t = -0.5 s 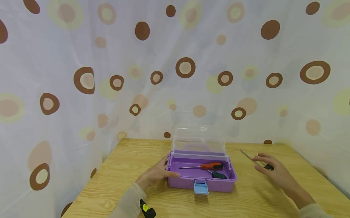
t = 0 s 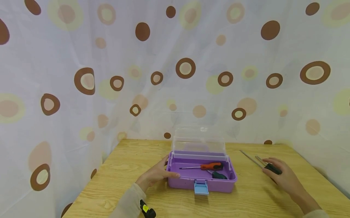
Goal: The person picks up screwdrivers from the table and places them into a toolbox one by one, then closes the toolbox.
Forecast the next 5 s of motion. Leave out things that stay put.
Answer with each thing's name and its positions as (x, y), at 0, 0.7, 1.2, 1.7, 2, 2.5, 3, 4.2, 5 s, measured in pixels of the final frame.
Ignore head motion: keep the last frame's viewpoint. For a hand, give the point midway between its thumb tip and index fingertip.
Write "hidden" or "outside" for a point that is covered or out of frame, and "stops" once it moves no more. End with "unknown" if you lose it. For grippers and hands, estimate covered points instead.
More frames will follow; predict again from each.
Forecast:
right hand: (263, 162) (274, 165) unknown

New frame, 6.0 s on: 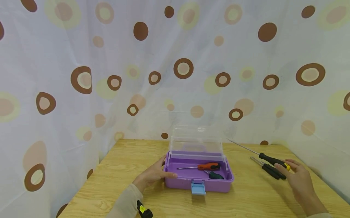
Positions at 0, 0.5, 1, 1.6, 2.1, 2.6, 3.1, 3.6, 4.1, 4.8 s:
long black and yellow screwdriver: (261, 156) (259, 154) (255, 153) (242, 157) (230, 161) (215, 167) (208, 170) (204, 176) stops
right hand: (279, 159) (278, 158) (269, 159) (258, 161) (247, 160) (232, 163) (223, 167) (224, 164) (225, 163) (230, 159)

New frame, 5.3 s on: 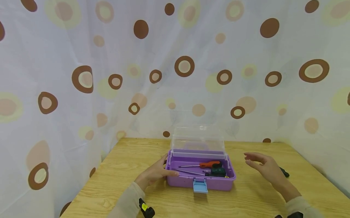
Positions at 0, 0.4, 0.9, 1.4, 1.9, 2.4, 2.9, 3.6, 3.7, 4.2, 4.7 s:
slim black screwdriver: (270, 163) (270, 163) (270, 163) (270, 163) (270, 163) (270, 163) (270, 163) (270, 162) (270, 161) (270, 157) (267, 154)
right hand: (246, 154) (258, 154) (272, 158) (275, 165) (275, 169) (276, 170) (279, 168) (282, 164) (283, 164) (284, 160) (282, 156)

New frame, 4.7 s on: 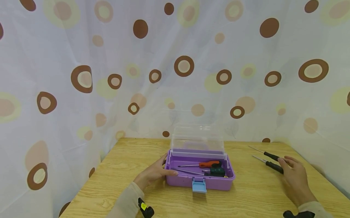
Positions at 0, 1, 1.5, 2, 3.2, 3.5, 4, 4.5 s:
slim black screwdriver: (266, 154) (259, 150) (241, 146) (221, 148) (207, 147) stops
right hand: (281, 156) (270, 152) (253, 147) (233, 144) (219, 144) (220, 143) (224, 142) (230, 143)

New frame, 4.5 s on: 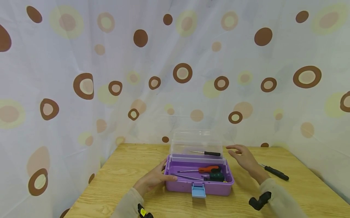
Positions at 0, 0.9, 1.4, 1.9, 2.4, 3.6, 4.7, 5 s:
dark green screwdriver: (266, 168) (266, 168) (266, 168) (266, 168) hidden (265, 162) (253, 152) (248, 149)
right hand: (229, 147) (250, 151) (266, 156) (274, 166) unknown

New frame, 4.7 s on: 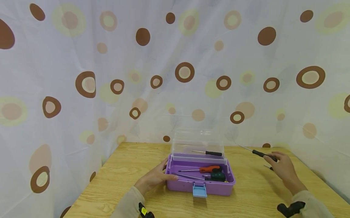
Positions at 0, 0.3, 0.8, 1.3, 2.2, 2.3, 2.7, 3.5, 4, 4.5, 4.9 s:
dark green screwdriver: (254, 152) (249, 149) (238, 147) (227, 148) (213, 154) (211, 155) (208, 156) (203, 156) stops
right hand: (266, 153) (262, 151) (250, 148) (239, 149) (224, 152) (223, 153) (219, 153) (223, 150) (224, 151) (228, 151) (238, 149)

